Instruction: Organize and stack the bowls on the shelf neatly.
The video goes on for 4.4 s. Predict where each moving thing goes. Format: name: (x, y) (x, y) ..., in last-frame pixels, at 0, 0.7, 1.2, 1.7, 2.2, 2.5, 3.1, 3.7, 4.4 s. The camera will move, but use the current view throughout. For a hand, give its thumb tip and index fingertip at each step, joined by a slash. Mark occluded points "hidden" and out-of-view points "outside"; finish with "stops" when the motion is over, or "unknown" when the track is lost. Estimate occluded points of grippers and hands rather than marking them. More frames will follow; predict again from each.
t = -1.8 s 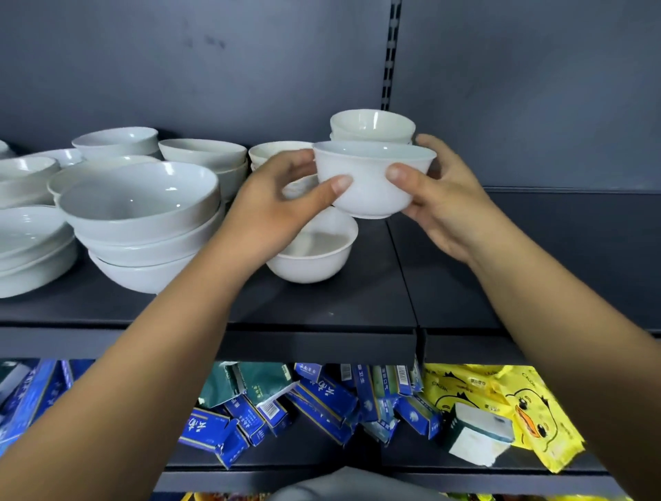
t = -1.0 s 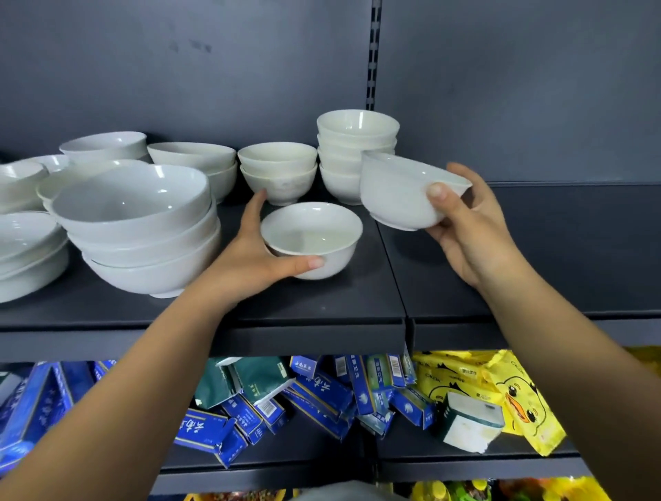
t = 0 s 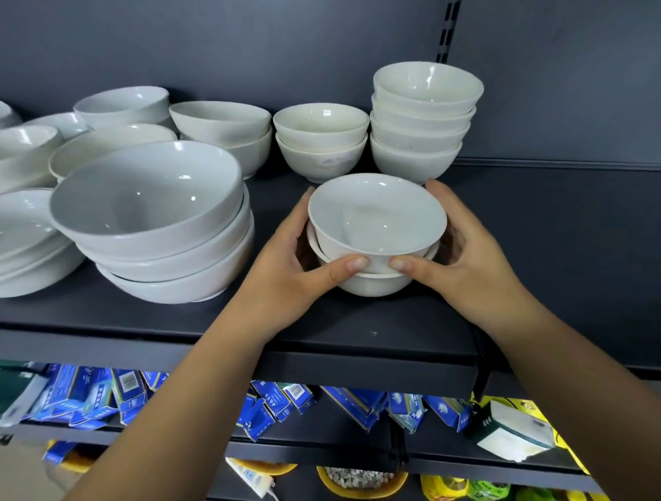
white flared-rim bowl: (377, 222) (399, 218) (406, 212) (396, 212) stops
white flared-rim bowl: (372, 275) (396, 271) (381, 260) stops
stack of three large white bowls: (155, 222) (155, 222) (155, 222) (155, 222) (146, 228) (166, 226) (179, 228) (181, 221) (181, 221)
left hand: (367, 258)/(356, 195) (393, 273)/(367, 196) (307, 258)/(286, 222) (165, 228)/(172, 212) (105, 246)/(73, 163) (92, 251)/(131, 184) (160, 259)/(121, 191) (0, 93)/(38, 78) (231, 158)/(211, 144)
right hand: (386, 263)/(395, 190) (412, 255)/(419, 183) (413, 258)/(443, 190) (330, 249)/(369, 203) (100, 261)/(202, 151) (109, 245)/(169, 171) (120, 232)/(165, 175) (159, 106)/(194, 74) (274, 131)/(291, 145)

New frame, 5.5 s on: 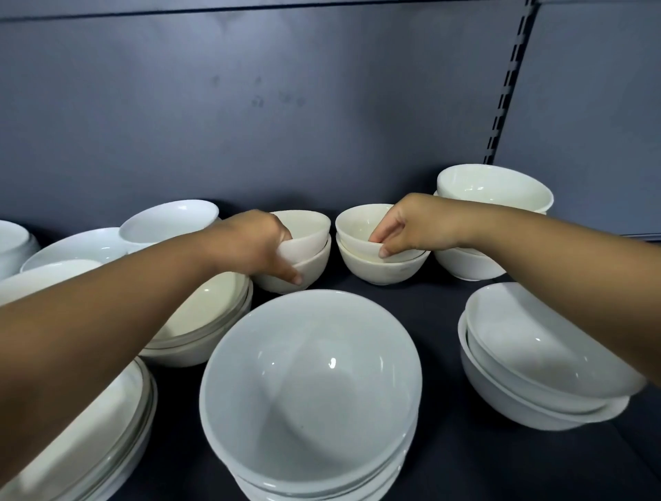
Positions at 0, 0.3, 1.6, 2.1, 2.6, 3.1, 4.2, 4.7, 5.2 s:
small cream bowl: (299, 234) (298, 236) (369, 179) (377, 203) (376, 210) (379, 220) (390, 230) stops
small cream bowl: (302, 271) (302, 271) (302, 271) (302, 271) (302, 271) (302, 271) (300, 258) (284, 208) (380, 162)
left hand: (303, 277)/(270, 259) (305, 265)/(257, 249) (356, 213)/(352, 174) (359, 228)/(360, 195) (362, 236)/(362, 205) (374, 246)/(360, 223) (308, 271)/(285, 267) (286, 214)/(284, 211) (357, 186)/(355, 181)
right hand: (377, 254)/(363, 245) (375, 249)/(361, 240) (379, 209)/(401, 188) (384, 223)/(411, 220) (386, 236)/(408, 233) (397, 234)/(406, 250) (387, 236)/(380, 228) (355, 202)/(348, 178) (392, 185)/(392, 169)

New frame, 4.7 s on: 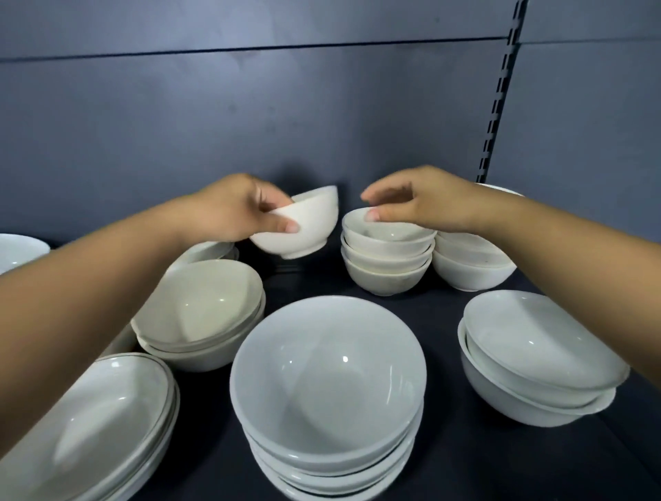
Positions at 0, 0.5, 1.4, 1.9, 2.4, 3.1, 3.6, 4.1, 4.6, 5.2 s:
small cream bowl: (296, 222) (382, 182) (388, 219) stops
small cream bowl: (198, 304) (198, 304) (198, 304) (198, 304) (198, 304) (198, 304) (198, 304) (198, 304) (225, 298) (281, 270)
small cream bowl: (201, 352) (201, 352) (201, 352) (201, 352) (201, 352) (201, 352) (201, 352) (201, 352) (222, 355) (271, 309)
left hand: (298, 228)/(295, 225) (361, 203)/(359, 198) (366, 231)/(377, 222) (366, 233)/(376, 225) (371, 218)/(379, 208) (122, 393)/(132, 362) (131, 478)/(136, 416) (119, 460)/(137, 396) (205, 351)/(203, 350) (261, 312)/(260, 268)
right hand: (361, 217)/(353, 195) (394, 201)/(394, 188) (400, 227)/(410, 224) (409, 228)/(402, 229) (395, 225)/(399, 232) (213, 278)/(227, 260) (241, 291)/(229, 289) (230, 286)/(228, 260) (242, 328)/(239, 338) (285, 276)/(307, 275)

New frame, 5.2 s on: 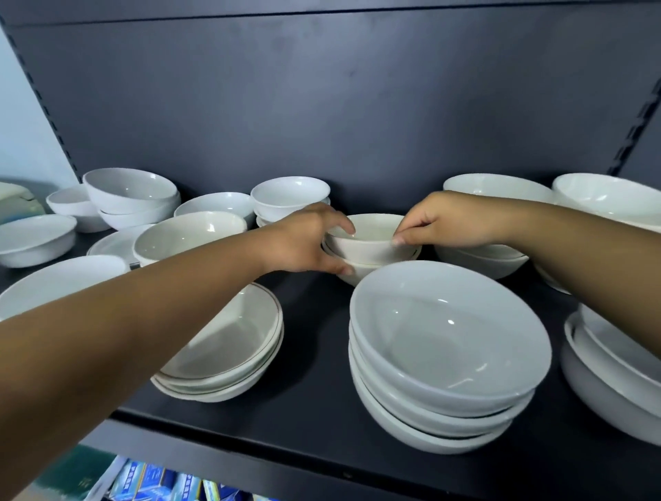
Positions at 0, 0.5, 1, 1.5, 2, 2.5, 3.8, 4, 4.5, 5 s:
small cream bowl: (372, 238) (381, 220) (485, 123) (568, 123) outside (642, 171) (625, 191) (629, 191) (622, 191) (630, 193)
small cream bowl: (362, 271) (366, 267) (380, 242) (377, 209) (513, 131) (519, 169) (508, 179) (511, 179) (507, 179) (504, 177)
left hand: (354, 271)/(355, 231) (356, 266)/(348, 180) (367, 270)/(373, 253) (377, 200)/(380, 200) (508, 149)/(498, 156) (524, 189)/(467, 187) (494, 211)/(487, 203) (499, 211)/(493, 201) (488, 227)/(493, 197) (479, 254)/(502, 152)
right hand: (385, 240)/(402, 245) (402, 184)/(405, 190) (510, 91)/(544, 102) (593, 91)/(640, 103) outside (643, 181)/outside (627, 210)/(647, 201) (633, 201)/outside (617, 206)/outside (624, 210)/outside

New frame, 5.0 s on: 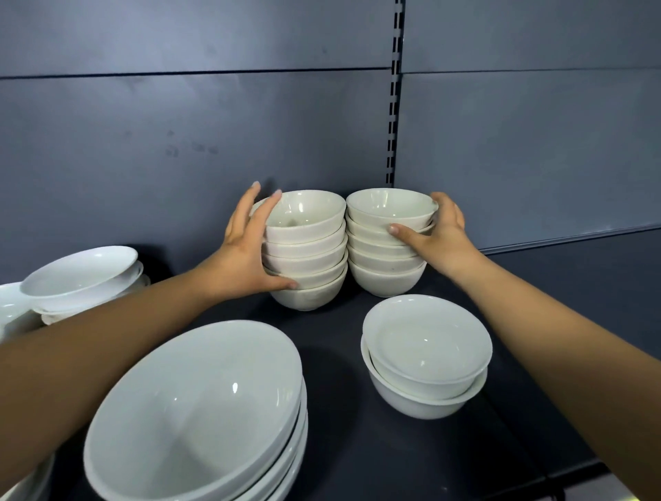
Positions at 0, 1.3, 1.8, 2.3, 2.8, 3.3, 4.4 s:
stack of three large white bowls: (196, 416) (196, 416) (227, 415) (231, 411) (228, 399) (217, 387) (217, 387)
stack of shallow brown-rimmed dishes: outside outside outside outside outside outside (27, 472)
left hand: (297, 289)/(285, 195) (292, 475)/(237, 418) (288, 479)/(113, 386) (269, 492)/(134, 396) outside outside outside
right hand: (390, 225)/(426, 189) (396, 290)/(401, 273) (431, 309)/(416, 301) (289, 451)/(305, 327) (168, 439)/(200, 411) (160, 426)/(131, 422) outside

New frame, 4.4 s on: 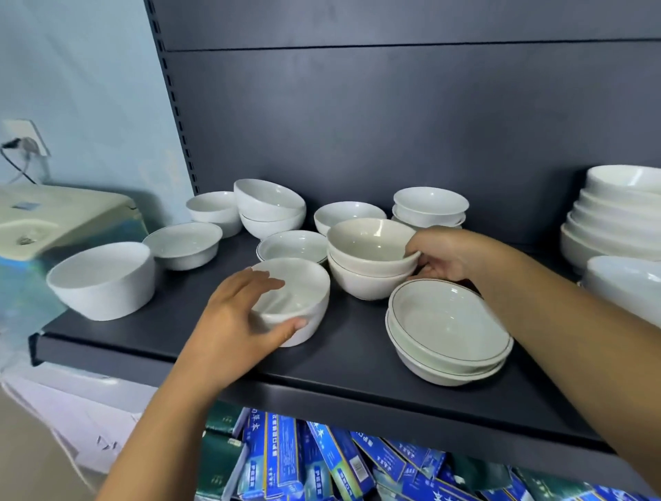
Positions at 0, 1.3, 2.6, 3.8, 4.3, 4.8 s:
small cream bowl: (373, 246) (353, 148) outside outside outside outside
small cream bowl: (370, 281) (346, 201) outside (635, 177) (659, 178) outside
left hand: (305, 321)/(285, 285) (375, 212)/(326, 130) outside/(650, 112) outside/(628, 171) outside/(635, 175) outside
right hand: (412, 259)/(401, 258) (377, 181)/(379, 171) outside outside outside outside

